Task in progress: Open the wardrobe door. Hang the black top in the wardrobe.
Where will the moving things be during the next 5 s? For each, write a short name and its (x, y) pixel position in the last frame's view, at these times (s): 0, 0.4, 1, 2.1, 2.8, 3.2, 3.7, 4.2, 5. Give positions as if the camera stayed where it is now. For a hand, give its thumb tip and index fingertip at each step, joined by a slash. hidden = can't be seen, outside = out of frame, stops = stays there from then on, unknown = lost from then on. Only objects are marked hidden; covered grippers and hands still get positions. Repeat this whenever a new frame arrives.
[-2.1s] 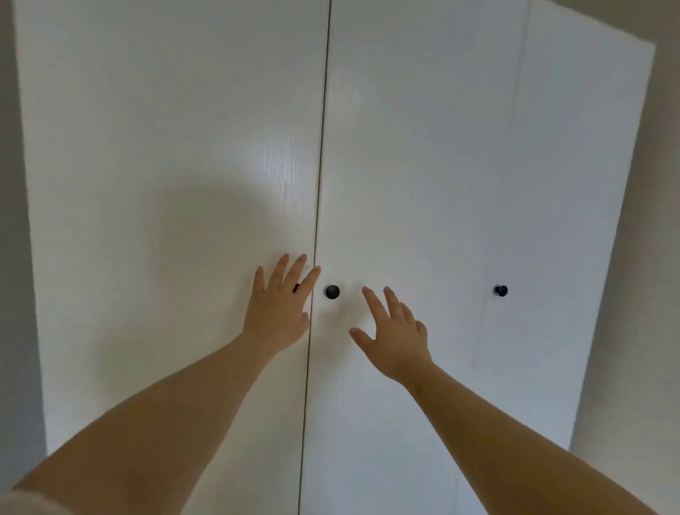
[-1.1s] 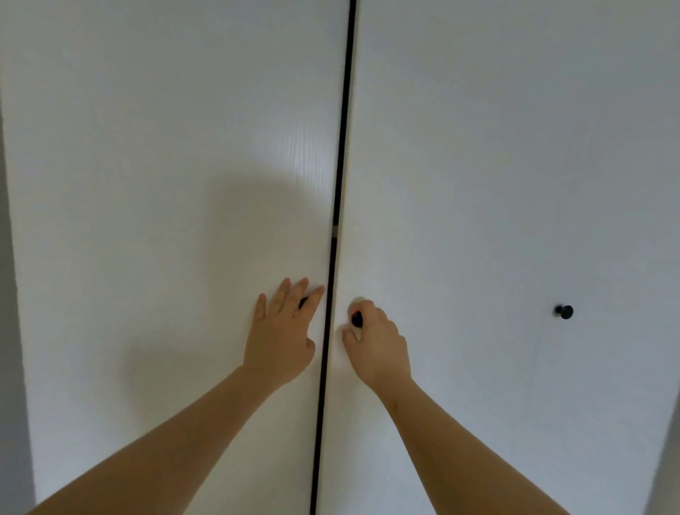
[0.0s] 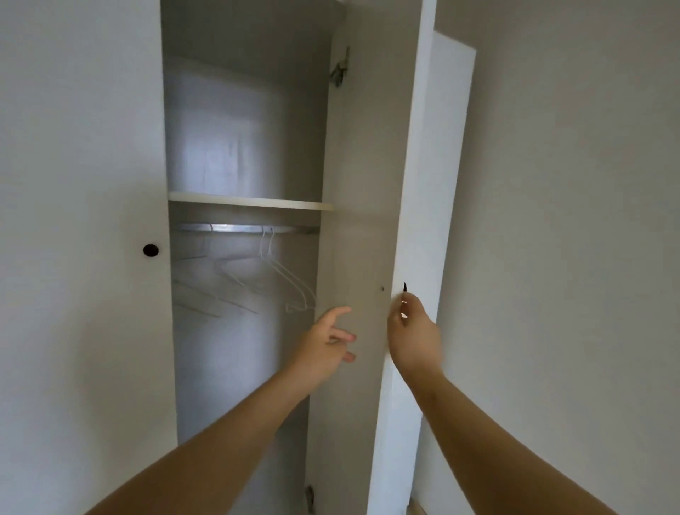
white wardrobe door with black knob: (361, 255) (396, 248) stops
white wardrobe door with black knob: (85, 255) (85, 255) (85, 255) outside outside outside outside outside hidden
left hand: (340, 338)/(354, 307) (330, 328)/(342, 315) (169, 271)/(179, 265) (123, 259)/(122, 261) outside outside outside outside unknown
right hand: (396, 301)/(392, 296) (366, 318)/(368, 299) (229, 279)/(230, 272) (170, 284)/(162, 283) (8, 389)/outside outside outside outside unknown

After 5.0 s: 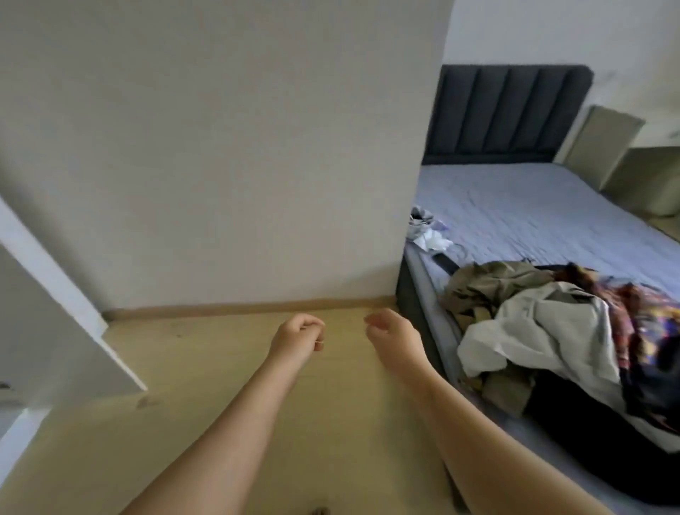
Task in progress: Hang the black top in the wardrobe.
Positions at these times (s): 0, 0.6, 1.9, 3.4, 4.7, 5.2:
black top with colorful bear print: (648, 356) (648, 356) (666, 359) (679, 334) (631, 287) (628, 282)
left hand: (317, 325)/(323, 326) (457, 296)/(468, 297) (618, 341)/(627, 345) (614, 318)/(618, 303) (636, 192)/(657, 189) (644, 171)/(641, 180)
right hand: (369, 327)/(361, 317) (509, 322)/(503, 320) outside/(676, 385) (670, 311)/(662, 313) outside (657, 183)/(661, 170)

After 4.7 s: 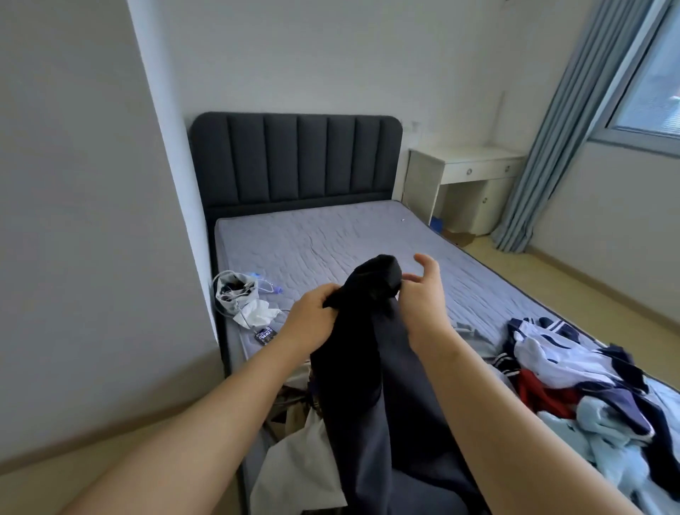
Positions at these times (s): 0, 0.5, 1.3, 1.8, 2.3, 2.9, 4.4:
black top with colorful bear print: (388, 398) (370, 400) (290, 348) (306, 464) (284, 512) outside hidden
left hand: (339, 302)/(355, 300) (330, 281)/(334, 290) (305, 225)/(308, 223) (285, 402)/(277, 409) (181, 480)/(184, 469) unknown
right hand: (402, 288)/(404, 257) (347, 295)/(348, 278) (350, 236)/(348, 240) (365, 353)/(373, 354) (287, 398)/(276, 384) outside unknown

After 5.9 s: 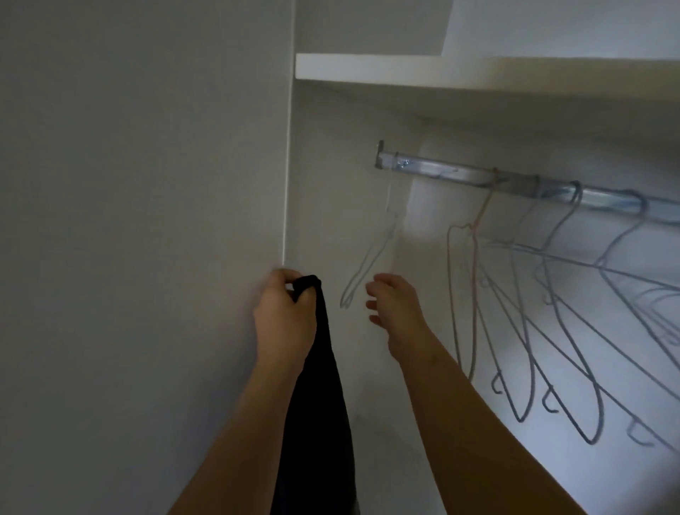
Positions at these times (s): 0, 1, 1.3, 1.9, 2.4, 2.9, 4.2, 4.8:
black top with colorful bear print: (317, 414) (302, 449) outside hidden hidden hidden hidden hidden
white wire hanger: (370, 255) (384, 274) (351, 367) hidden hidden hidden hidden hidden
left hand: (304, 284)/(304, 280) (303, 294)/(306, 291) (274, 384)/(270, 389) unknown
right hand: (365, 285)/(367, 276) (385, 321)/(372, 295) (384, 486)/(353, 460) unknown

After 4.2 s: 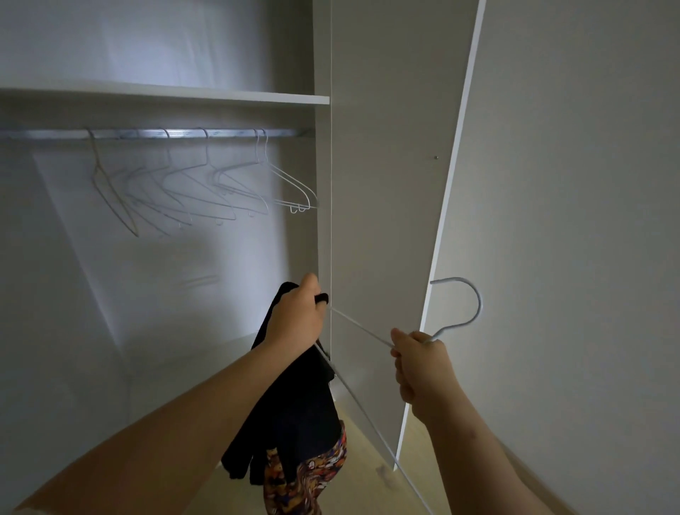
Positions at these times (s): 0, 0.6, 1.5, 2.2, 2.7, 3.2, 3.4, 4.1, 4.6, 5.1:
black top with colorful bear print: (289, 409) (311, 425) (342, 414) (278, 401) (264, 405) (289, 406) (290, 403) (289, 401) (282, 409) (301, 418)
white wire hanger: (382, 366) (380, 389) (426, 279) (329, 256) (275, 283) (273, 293) (268, 290) (259, 285) (253, 297) (317, 306)
left hand: (319, 294)/(314, 297) (379, 321)/(373, 329) (374, 271)/(369, 262) (281, 254)/(278, 251) (222, 280)/(221, 281) (243, 286)/(249, 272) (251, 281)/(259, 272) (233, 279)/(239, 266) (231, 289)/(234, 282) (295, 298)/(304, 278)
right hand: (392, 334)/(390, 350) (384, 347)/(387, 358) (390, 316)/(393, 305) (367, 390)/(360, 370) (391, 334)/(415, 283) (422, 319)/(423, 277) (429, 326)/(423, 294) (429, 339)/(428, 329) (415, 332)/(421, 323) (361, 317)/(379, 264)

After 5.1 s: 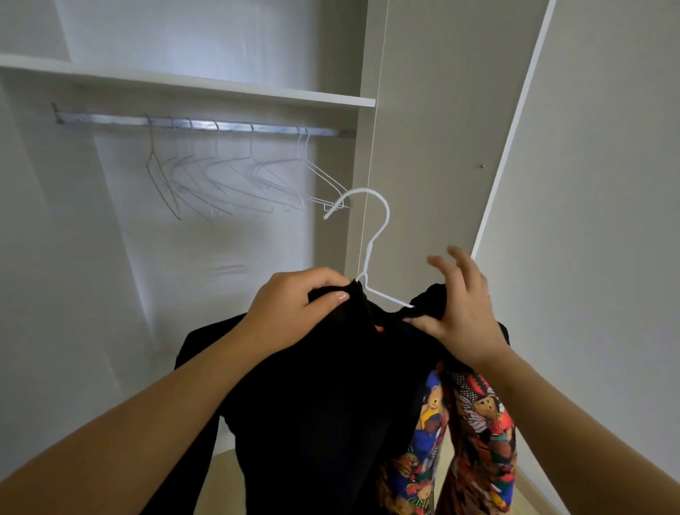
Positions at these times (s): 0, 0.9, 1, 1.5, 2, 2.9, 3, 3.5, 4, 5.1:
black top with colorful bear print: (340, 409) (374, 418) (368, 413) (342, 406) (347, 420) (260, 355) (231, 336) (124, 262) (126, 217) (111, 222)
white wire hanger: (361, 303) (376, 304) (368, 294) (343, 287) (357, 301) (283, 279) (246, 269) (118, 203) (114, 158) (94, 164)
left hand: (344, 292)/(356, 273) (342, 300)/(331, 314) (333, 290)/(325, 300) (307, 283)/(307, 297) (324, 298)/(330, 298) (230, 278)/(227, 270) (195, 262)/(194, 260) (83, 214)/(87, 221) (83, 173)/(87, 174) (68, 172)/(76, 171)
right hand: (402, 317)/(423, 268) (425, 330)/(438, 313) (442, 324)/(458, 288) (492, 321)/(484, 341) (373, 314)/(405, 332) (278, 267)/(284, 287) (242, 264)/(239, 275) (115, 229)/(106, 217) (102, 164)/(100, 156) (91, 172)/(79, 170)

